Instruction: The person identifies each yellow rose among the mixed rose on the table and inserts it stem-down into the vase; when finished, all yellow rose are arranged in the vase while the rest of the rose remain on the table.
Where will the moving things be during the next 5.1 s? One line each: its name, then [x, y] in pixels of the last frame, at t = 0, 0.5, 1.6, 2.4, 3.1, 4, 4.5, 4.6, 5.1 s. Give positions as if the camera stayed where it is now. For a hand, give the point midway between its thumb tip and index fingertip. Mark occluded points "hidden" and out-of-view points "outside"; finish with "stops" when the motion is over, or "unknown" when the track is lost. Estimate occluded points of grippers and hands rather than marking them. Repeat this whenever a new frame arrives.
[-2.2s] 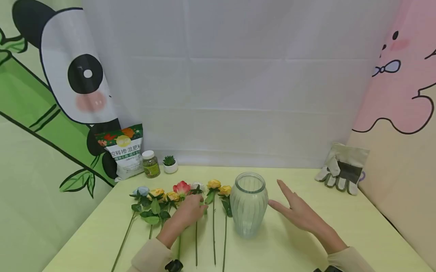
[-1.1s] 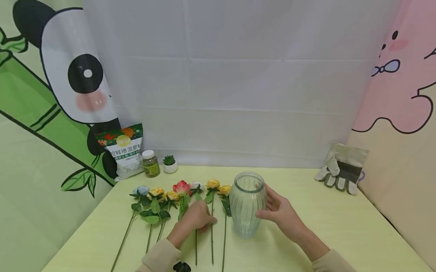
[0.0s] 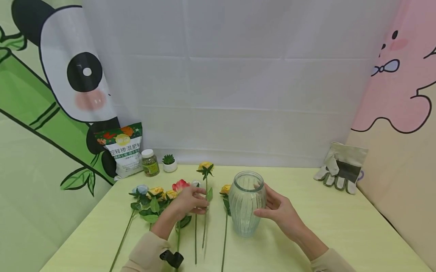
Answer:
yellow rose: [205, 169] [201, 161] [164, 144] [147, 135] [163, 131] [193, 138] [207, 140] [210, 141] [221, 144]
left hand: [202, 197] [202, 185] [177, 161] [168, 147] [185, 145] [209, 156] [219, 162] [221, 163] [229, 167]

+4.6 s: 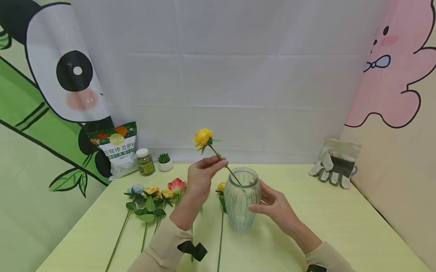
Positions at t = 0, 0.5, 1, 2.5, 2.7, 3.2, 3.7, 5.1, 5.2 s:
yellow rose: [204, 139] [215, 142] [217, 145] [226, 151] stops
left hand: [216, 161] [224, 165] [222, 160] [223, 168] [217, 171] [212, 183] [217, 194] stops

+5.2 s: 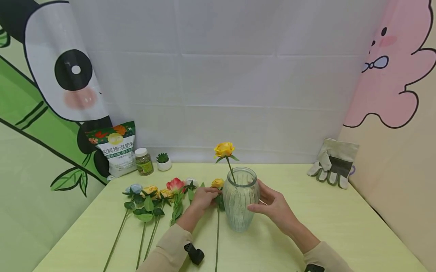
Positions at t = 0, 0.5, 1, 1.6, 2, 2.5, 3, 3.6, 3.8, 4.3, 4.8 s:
yellow rose: [217, 184] [215, 182] [212, 179] [209, 176] [207, 174] [203, 168] [197, 160] [180, 147] [178, 145] [165, 146] [157, 145]
left hand: [213, 192] [210, 190] [209, 187] [206, 182] [204, 180] [200, 176] [194, 169] [180, 157] [178, 154] [169, 151] [163, 149]

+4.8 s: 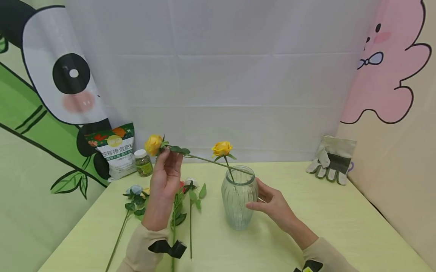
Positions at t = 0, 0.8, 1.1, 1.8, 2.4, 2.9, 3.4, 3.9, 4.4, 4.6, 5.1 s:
yellow rose: [155, 145] [158, 141] [169, 141] [186, 143] [196, 142] [208, 145] [213, 144] [222, 149] [224, 151] [225, 150] [227, 148]
left hand: [161, 149] [163, 146] [174, 146] [189, 148] [198, 150] [209, 150] [213, 152] [222, 157] [223, 160] stops

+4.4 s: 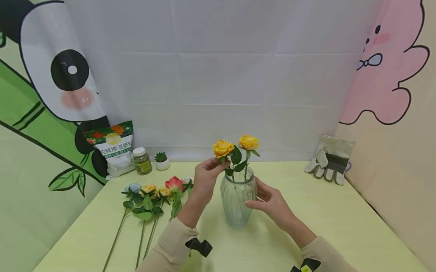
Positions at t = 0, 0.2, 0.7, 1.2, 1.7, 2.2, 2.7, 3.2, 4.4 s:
yellow rose: [149, 190] [149, 190] [149, 190] [149, 190] [149, 190] [149, 190] [149, 190] [150, 192] [139, 171]
left hand: [222, 159] [224, 160] [221, 162] [199, 170] [176, 173] [142, 184] [135, 198] [139, 197] [130, 178]

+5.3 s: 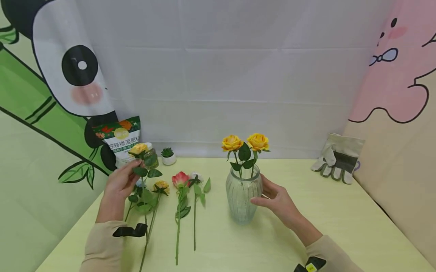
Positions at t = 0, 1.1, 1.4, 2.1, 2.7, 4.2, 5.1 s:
yellow rose: [139, 151] [129, 140] [128, 139] [131, 138] [143, 136] [184, 136] [199, 133]
left hand: [134, 160] [133, 149] [136, 147] [143, 145] [155, 143] [191, 144] [203, 141]

